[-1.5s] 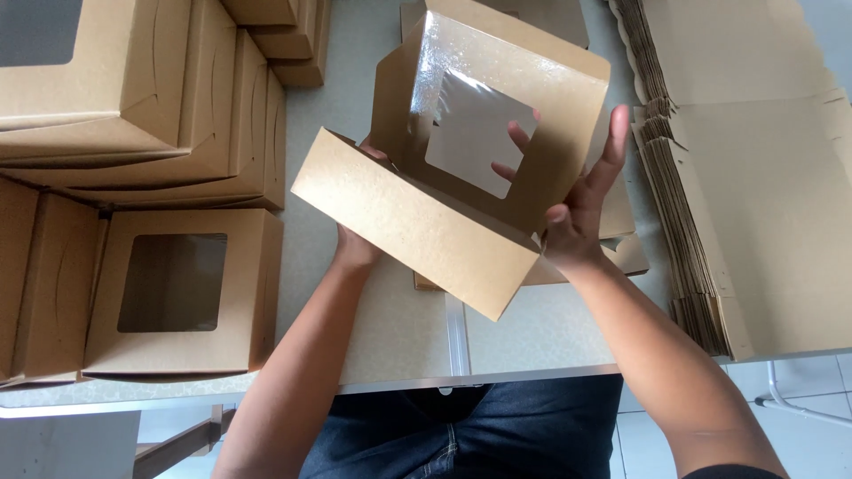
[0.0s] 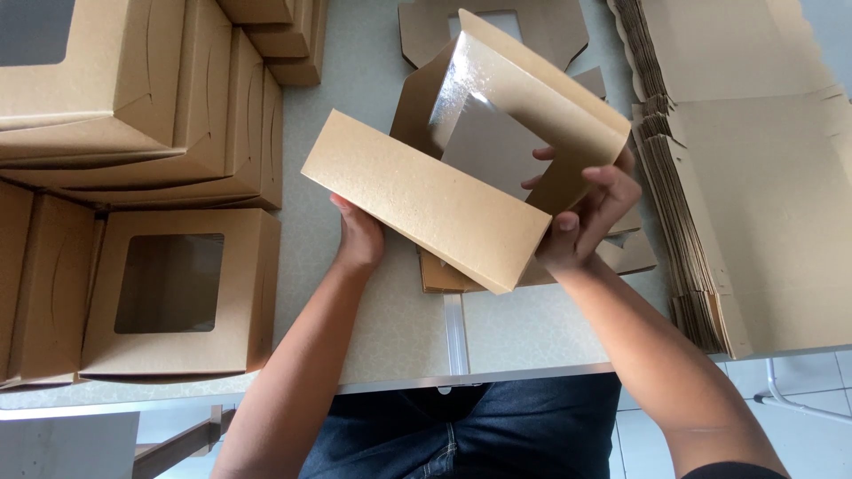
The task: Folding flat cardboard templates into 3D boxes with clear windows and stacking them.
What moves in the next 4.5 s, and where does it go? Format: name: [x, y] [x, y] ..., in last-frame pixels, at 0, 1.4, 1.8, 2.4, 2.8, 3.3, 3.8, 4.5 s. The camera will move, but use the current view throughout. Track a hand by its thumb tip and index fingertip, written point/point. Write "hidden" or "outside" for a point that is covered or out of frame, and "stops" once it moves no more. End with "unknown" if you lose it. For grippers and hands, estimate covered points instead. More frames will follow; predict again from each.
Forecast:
brown cardboard box with clear window: [459, 173] [455, 173] [502, 147] [519, 152] [517, 150] [514, 159] [500, 178] [493, 181]
left hand: [336, 186]/[366, 143] [342, 178]/[364, 143] [360, 238]/[370, 138] [424, 281]/[427, 155] [443, 320]/[450, 188] [439, 270]/[441, 187] [443, 268]/[409, 157] [445, 271]/[396, 162]
right hand: [569, 226]/[589, 175] [512, 285]/[564, 210] [553, 209]/[572, 179] [635, 151]/[620, 97] [635, 138]/[605, 93] [633, 139]/[583, 93] [625, 143]/[588, 124] [617, 156]/[590, 123]

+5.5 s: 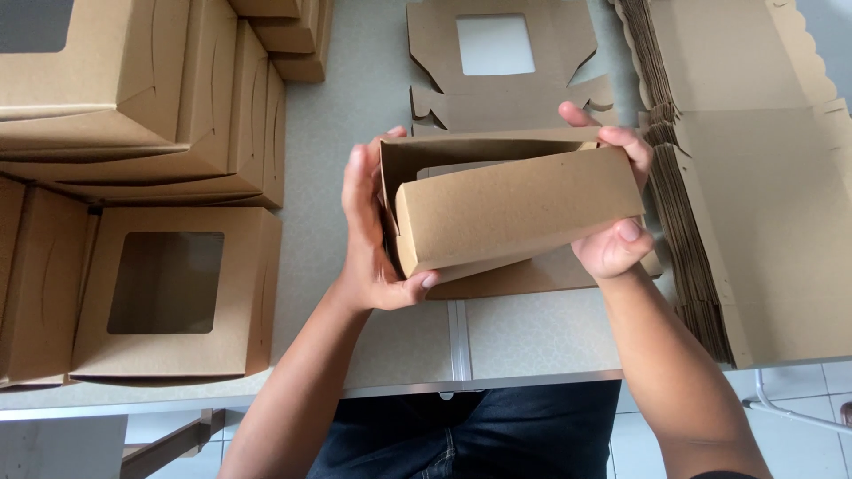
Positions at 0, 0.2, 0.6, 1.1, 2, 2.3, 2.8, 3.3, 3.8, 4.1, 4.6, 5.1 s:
brown cardboard box with clear window: [509, 202] [507, 202] [509, 201] [510, 203] [460, 144] [454, 142] [427, 154] [312, 238] [141, 306] [126, 280] stops
left hand: [433, 276]/[368, 149] [437, 274]/[386, 147] [427, 268]/[401, 164] [412, 234]/[400, 158] [386, 187]/[395, 183] [368, 182]/[383, 180] [321, 163]/[352, 165] [335, 160]/[366, 135] [416, 184]/[427, 172] [422, 191]/[428, 177] [431, 197]/[428, 176] [427, 201]/[409, 170]
right hand: [627, 220]/[605, 140] [625, 224]/[601, 143] [623, 221]/[603, 148] [586, 238]/[625, 158] [535, 191]/[534, 179] [523, 205]/[518, 180] [473, 230]/[486, 186] [414, 368]/[417, 329] [234, 390]/[204, 397] [203, 364]/[172, 372] [206, 358]/[158, 361] [486, 166]/[484, 127]

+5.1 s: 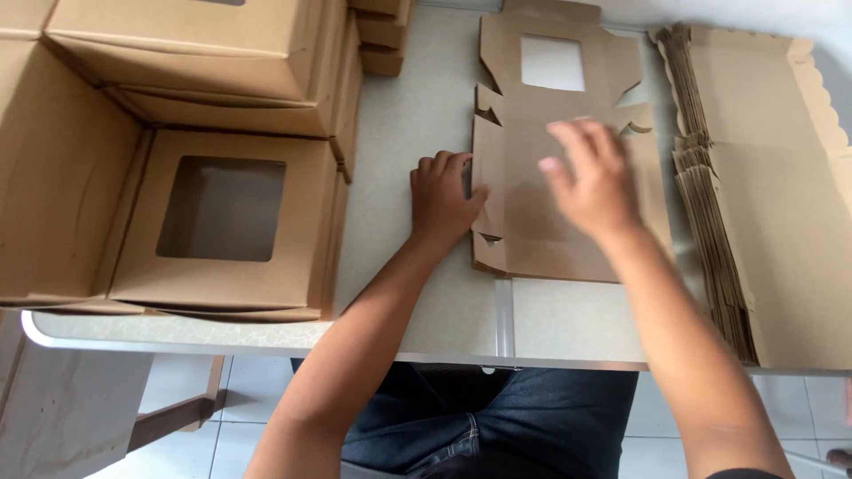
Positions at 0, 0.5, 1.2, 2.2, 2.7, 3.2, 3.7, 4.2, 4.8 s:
brown cardboard box template with clear window: [559, 162] [557, 164] [558, 162] [569, 134] [573, 136] [557, 141] [549, 134] [563, 134] [562, 137]
left hand: [482, 191]/[469, 161] [475, 185]/[466, 139] [481, 183]/[482, 144] [471, 152]/[471, 121] [482, 165]/[485, 114] [494, 184]/[485, 126] [468, 153]/[450, 106] [470, 155]/[461, 108] [518, 232]/[500, 124]
right hand: [547, 162]/[552, 127] [614, 168]/[645, 145] [606, 175]/[628, 144] [673, 148]/[676, 139] [666, 142]/[651, 133] [628, 162]/[602, 140] [675, 158]/[651, 126] [646, 155]/[638, 105] [612, 159]/[647, 105]

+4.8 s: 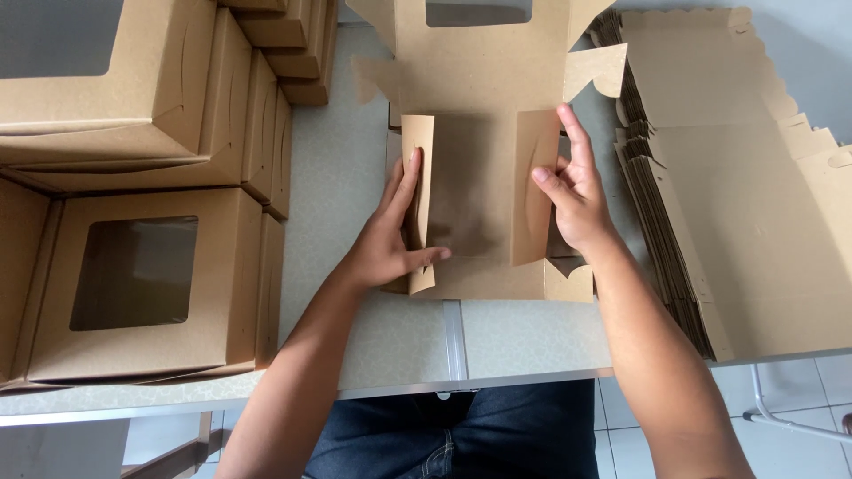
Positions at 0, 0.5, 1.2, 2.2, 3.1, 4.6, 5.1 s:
brown cardboard box template with clear window: [475, 157] [499, 142] [536, 129] [467, 162] [466, 173] [434, 167] [436, 159]
left hand: [452, 256]/[415, 150] [445, 267]/[426, 153] [401, 231]/[422, 170] [393, 174]/[400, 156] [428, 203]/[404, 183] [357, 166]/[340, 140] [375, 174]/[361, 140]
right hand: [542, 168]/[568, 110] [562, 159]/[596, 103] [608, 137]/[654, 98] [538, 174]/[560, 113] [522, 187]/[546, 124] [574, 248]/[563, 183] [548, 194]/[531, 159]

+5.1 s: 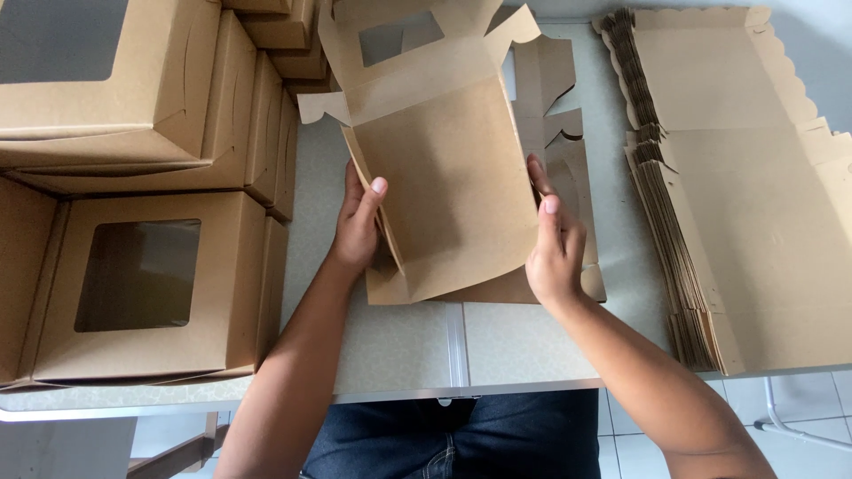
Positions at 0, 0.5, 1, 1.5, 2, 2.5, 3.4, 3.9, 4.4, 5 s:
brown cardboard box template with clear window: [439, 162] [442, 158] [441, 156] [438, 161] [446, 151] [492, 116] [525, 90] [513, 96] [488, 102] [453, 117]
left hand: [378, 177]/[364, 142] [388, 185]/[375, 146] [380, 177]/[372, 146] [379, 178]/[377, 148] [392, 183]/[389, 148] [364, 199]/[394, 160] [437, 228]/[428, 185] [442, 233]/[421, 193] [421, 212]/[397, 203] [363, 192]/[362, 153]
right hand: [552, 200]/[536, 163] [589, 189]/[541, 156] [580, 198]/[556, 176] [554, 200]/[537, 205] [564, 176]/[545, 177] [618, 159]/[601, 138] [615, 174]/[618, 143] [602, 181]/[590, 155] [596, 193]/[582, 156] [556, 200]/[547, 168]

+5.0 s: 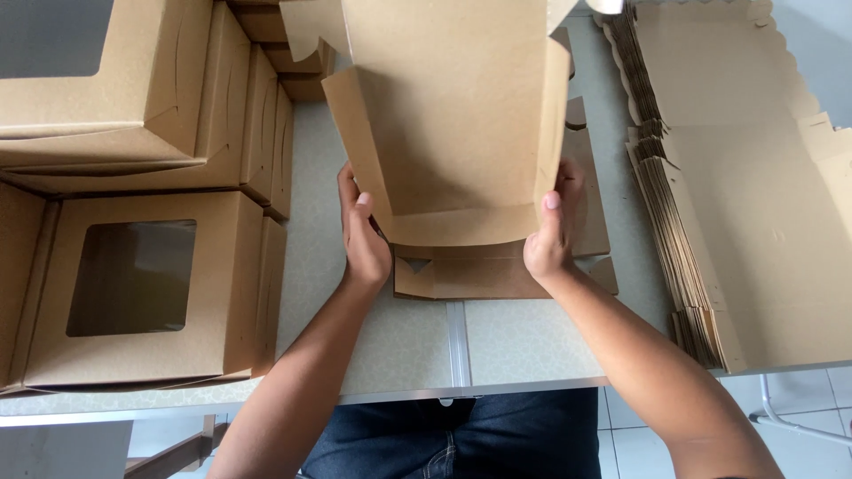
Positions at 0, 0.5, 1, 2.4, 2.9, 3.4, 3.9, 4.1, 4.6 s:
brown cardboard box template with clear window: [455, 113] [452, 144] [479, 175] [481, 188] [477, 194] [473, 200] [467, 197] stops
left hand: [362, 190]/[361, 150] [349, 169]/[348, 146] [351, 178]/[359, 172] [362, 176]/[372, 171] [385, 171]/[386, 165] [405, 241]/[399, 173] [396, 215]/[395, 183] [395, 212]/[393, 188] [395, 204]/[392, 186]
right hand: [560, 197]/[550, 165] [580, 178]/[577, 143] [608, 149]/[604, 113] [592, 205]/[592, 170] [566, 206]/[593, 157] [534, 193]/[568, 157] [535, 220]/[557, 173] [559, 233]/[559, 164] [546, 223]/[528, 208]

